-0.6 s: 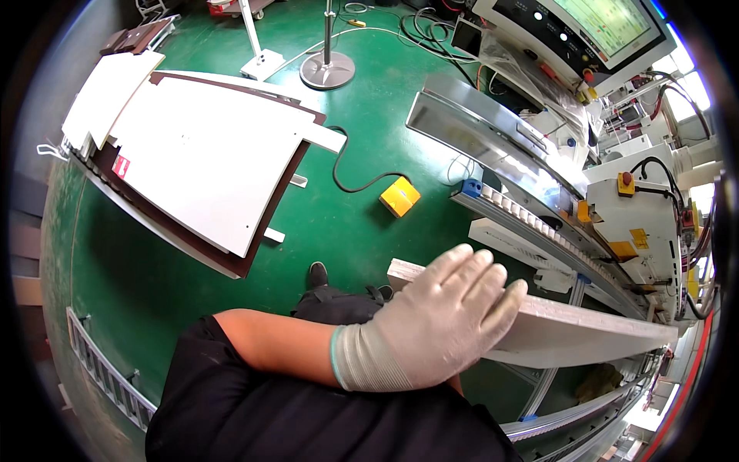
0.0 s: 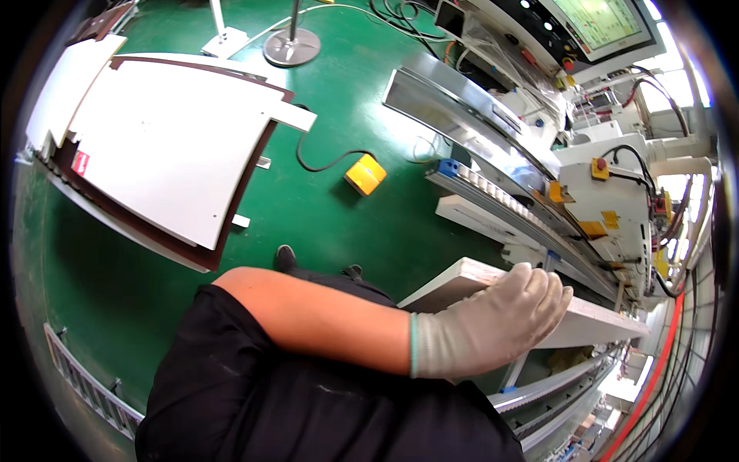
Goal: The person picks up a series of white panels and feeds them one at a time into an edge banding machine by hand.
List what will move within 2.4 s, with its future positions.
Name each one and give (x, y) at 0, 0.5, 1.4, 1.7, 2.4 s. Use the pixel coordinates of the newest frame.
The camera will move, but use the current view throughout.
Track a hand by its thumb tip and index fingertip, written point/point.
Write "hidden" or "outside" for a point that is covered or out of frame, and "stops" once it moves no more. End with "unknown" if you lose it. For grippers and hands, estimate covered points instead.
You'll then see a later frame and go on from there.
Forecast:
white panel with small label: (572, 326) (534, 313) (353, 185) (230, 202) (189, 209)
left hand: (533, 321)/(559, 284) (553, 322)/(581, 293) (213, 210)/(227, 215) (161, 290)/(176, 286) (164, 320)/(175, 310)

